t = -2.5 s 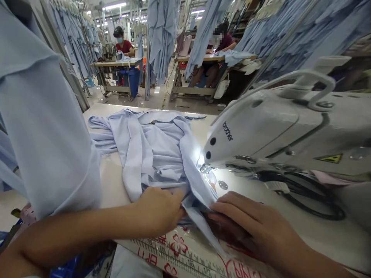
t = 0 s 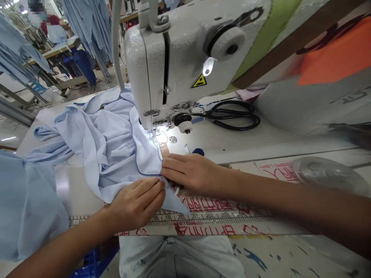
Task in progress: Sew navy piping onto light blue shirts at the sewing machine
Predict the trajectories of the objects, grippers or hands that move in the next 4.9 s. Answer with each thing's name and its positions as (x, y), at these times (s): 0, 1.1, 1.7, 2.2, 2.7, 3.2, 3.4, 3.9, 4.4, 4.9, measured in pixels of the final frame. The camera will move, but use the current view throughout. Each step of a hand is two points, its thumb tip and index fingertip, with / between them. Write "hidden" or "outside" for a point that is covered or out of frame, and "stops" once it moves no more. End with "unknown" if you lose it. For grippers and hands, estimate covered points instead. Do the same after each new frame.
light blue shirt: (110, 147) (104, 145) (101, 141) (102, 140) (103, 139) (104, 139) (103, 139) (102, 139) stops
navy piping strip: (159, 178) (189, 176) stops
small black thread snips: hidden (164, 148) (163, 142) (158, 143) (161, 142) (161, 145) (160, 145) (160, 146) (168, 140) (160, 146)
left hand: (160, 200)/(166, 195) (158, 190)/(163, 172) (160, 177)/(161, 173) (158, 174)/(159, 172) stops
right hand: (168, 175)/(164, 175) (152, 153)/(159, 153) (154, 149)/(159, 146) (149, 149)/(152, 146) (154, 148)/(159, 148) (160, 150)/(159, 149) (157, 149)/(157, 148) (159, 149)/(154, 148) (156, 143)/(160, 142) (156, 149)/(157, 151)

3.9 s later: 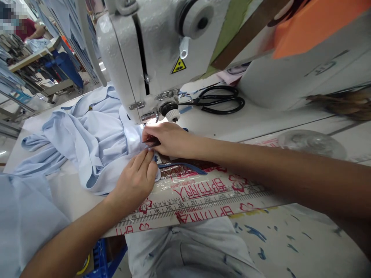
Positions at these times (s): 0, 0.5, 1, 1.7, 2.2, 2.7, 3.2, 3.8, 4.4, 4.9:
light blue shirt: (93, 141) (92, 141) (92, 143) (84, 141) (81, 141) (88, 147) (91, 145) stops
navy piping strip: (183, 164) (182, 165) (182, 164) (147, 142) (140, 142) (149, 147) (159, 148) (159, 156) (159, 149) (161, 155)
small black thread snips: (153, 141) (160, 134) (153, 140) (168, 134) (161, 145) (167, 150) (173, 140) (168, 137) (161, 134) (159, 144)
left hand: (152, 166)/(154, 167) (152, 166)/(154, 165) (153, 166)/(153, 166) (137, 149)/(139, 152) (133, 146)/(132, 151) (151, 171)/(153, 168) (148, 169)/(153, 165) stops
right hand: (153, 144)/(147, 143) (148, 138)/(153, 136) (149, 144)/(151, 146) (160, 137)/(159, 139) (156, 145)/(153, 147) (170, 146)/(156, 146) (173, 146)/(160, 141) (167, 147)/(152, 144) (163, 135)/(160, 134) (160, 143)/(156, 147)

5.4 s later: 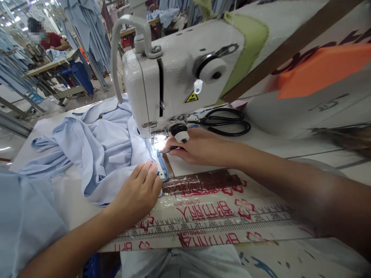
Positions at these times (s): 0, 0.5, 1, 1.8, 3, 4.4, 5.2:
light blue shirt: (101, 153) (102, 151) (102, 151) (103, 150) (100, 143) (99, 143) (96, 145)
navy piping strip: (163, 166) (165, 171) (164, 172) (166, 170) (169, 158) (167, 157) (166, 158)
small black thread snips: (171, 149) (167, 157) (176, 164) (169, 156) hidden hidden hidden
left hand: (155, 182)/(157, 179) (155, 181)/(158, 180) (154, 181)/(157, 180) (156, 180)/(159, 180) (155, 161)/(159, 162) (147, 163)/(161, 161) (148, 164)/(160, 161)
right hand: (171, 149)/(165, 153) (167, 158)/(161, 160) (172, 169)/(156, 162) (172, 160)/(156, 161) (176, 147)/(173, 144) unknown

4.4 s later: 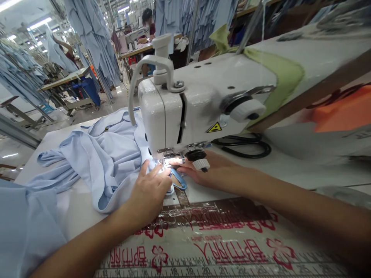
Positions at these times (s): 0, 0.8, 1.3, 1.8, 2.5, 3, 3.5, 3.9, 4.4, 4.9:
light blue shirt: (107, 161) (104, 162) (108, 159) (105, 162) (109, 159) (109, 159) (107, 159) (107, 162) (108, 162) (105, 152)
navy piping strip: (180, 179) (179, 180) (179, 178) (181, 176) (154, 168) (154, 170) (159, 179) (175, 184) (177, 179) (174, 170)
small black thread snips: hidden hidden hidden (185, 164) (177, 172) (178, 171) (182, 172) (190, 175) hidden hidden
left hand: (158, 185)/(173, 184) (159, 185)/(172, 183) (158, 184)/(172, 185) (160, 184)/(171, 184) (163, 173)/(162, 169) (163, 173)/(164, 171) (168, 182)/(169, 182) (165, 197)/(171, 192) (168, 208)/(175, 193) (165, 188)/(168, 175)

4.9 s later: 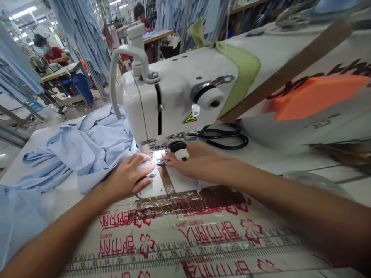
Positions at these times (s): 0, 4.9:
light blue shirt: (93, 148) (39, 233)
navy piping strip: (161, 163) (92, 269)
left hand: (152, 180)/(156, 168) (29, 277)/(56, 252)

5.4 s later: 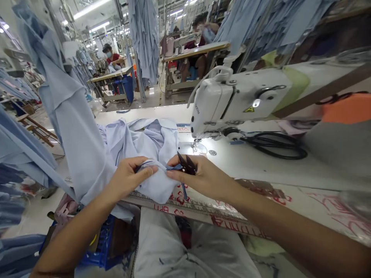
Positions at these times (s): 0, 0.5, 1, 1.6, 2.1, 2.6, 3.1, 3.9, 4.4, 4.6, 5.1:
light blue shirt: (145, 154) (157, 149) (156, 151) (150, 152) (151, 148) (153, 144) (149, 154) (149, 154) (154, 163) stops
navy piping strip: (182, 184) (201, 185) (190, 172) (173, 159) (168, 159) (163, 159) (158, 159) (160, 158) hidden hidden hidden
small black thread snips: (187, 164) (203, 162) hidden hidden hidden hidden hidden hidden hidden hidden hidden
large black scissors: (274, 145) (274, 145) (281, 138) (231, 187) (192, 170) (199, 174) (208, 180) (225, 173) (219, 169) (194, 182) (202, 182)
left hand: (156, 167)/(155, 170) (180, 165)/(170, 169) (180, 188)/(175, 187) (171, 163)/(167, 162) unknown
right hand: (167, 173)/(166, 173) (185, 166)/(184, 171) (300, 131)/(270, 128) (211, 191)/(207, 174) (196, 174)/(187, 161) (187, 177)/(174, 160) (189, 188)/(183, 162) (199, 175)/(196, 161) (199, 171)/(201, 161) (199, 182)/(182, 173) (198, 181)/(187, 171)

